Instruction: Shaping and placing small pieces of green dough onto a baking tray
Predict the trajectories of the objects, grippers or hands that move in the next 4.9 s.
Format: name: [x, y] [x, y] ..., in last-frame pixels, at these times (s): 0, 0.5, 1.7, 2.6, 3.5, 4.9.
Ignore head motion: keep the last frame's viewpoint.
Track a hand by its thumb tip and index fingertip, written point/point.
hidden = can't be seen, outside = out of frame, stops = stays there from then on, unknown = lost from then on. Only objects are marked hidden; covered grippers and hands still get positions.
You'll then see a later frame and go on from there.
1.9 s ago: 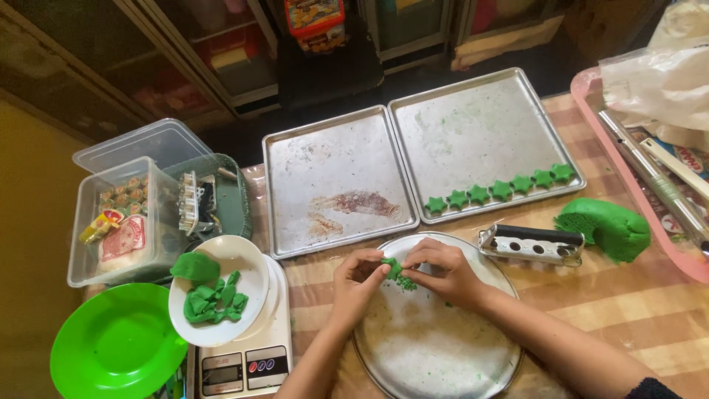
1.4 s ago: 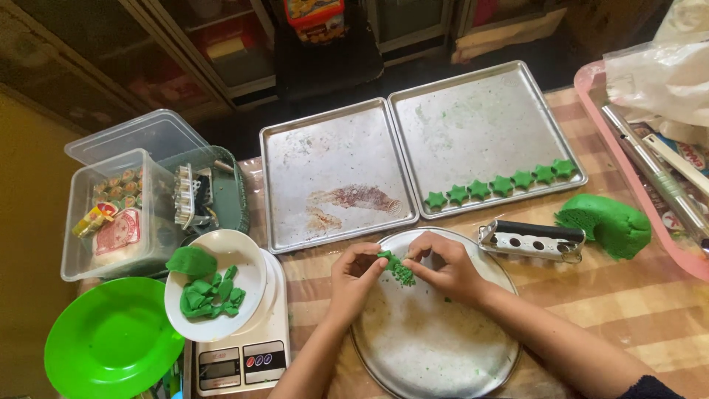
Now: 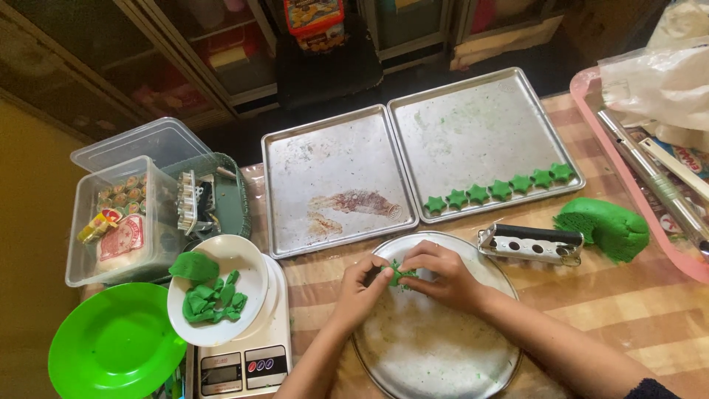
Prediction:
left hand: [391, 269]/[390, 271] [390, 268]/[390, 266] [390, 264]/[393, 251] [389, 265]/[396, 254] [402, 277]/[397, 262] [395, 270]/[387, 257]
right hand: [400, 278]/[400, 269] [405, 268]/[403, 265] [401, 271]/[397, 265] [404, 273]/[401, 268] [403, 270]/[400, 267] [407, 261]/[404, 265]

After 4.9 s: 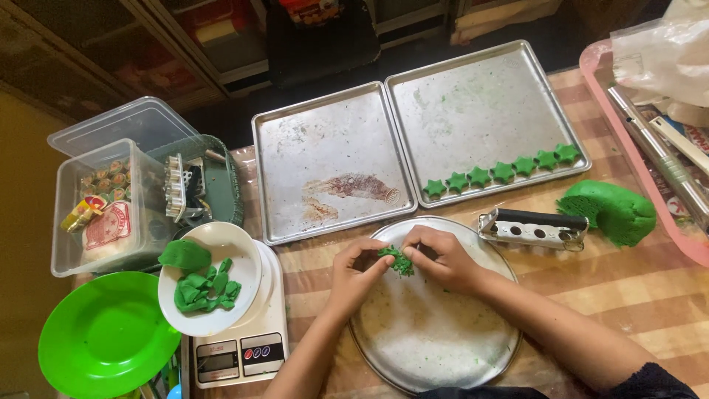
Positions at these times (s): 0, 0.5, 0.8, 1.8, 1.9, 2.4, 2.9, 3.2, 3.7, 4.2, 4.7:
left hand: [393, 257]/[385, 243] [390, 255]/[381, 240] [388, 255]/[379, 238] [392, 258]/[381, 243] [392, 260]/[382, 243] [398, 263]/[390, 248] [397, 263]/[391, 246] [383, 249]/[371, 231] [396, 261]/[382, 241] stops
right hand: [406, 248]/[402, 252] [401, 257]/[400, 251] [401, 255]/[400, 252] [401, 256]/[397, 249] [402, 257]/[398, 251] [402, 259]/[402, 259] [404, 248]/[403, 253] [403, 254]/[405, 248] [401, 258]/[397, 248] stops

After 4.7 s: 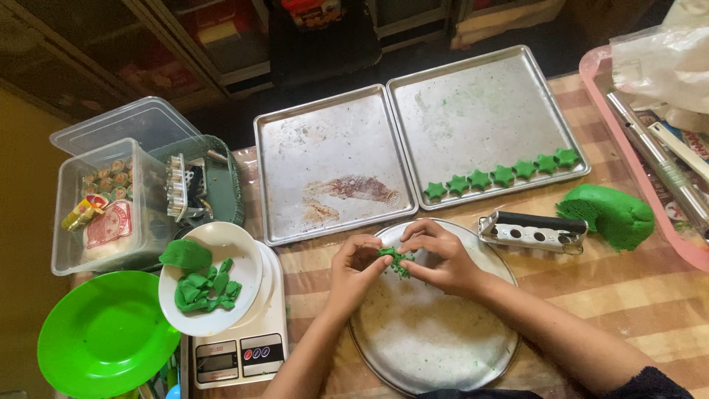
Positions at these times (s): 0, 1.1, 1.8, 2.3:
right hand: [400, 263]/[398, 251] [404, 260]/[403, 265] [405, 254]/[411, 251] [402, 267]/[399, 250]

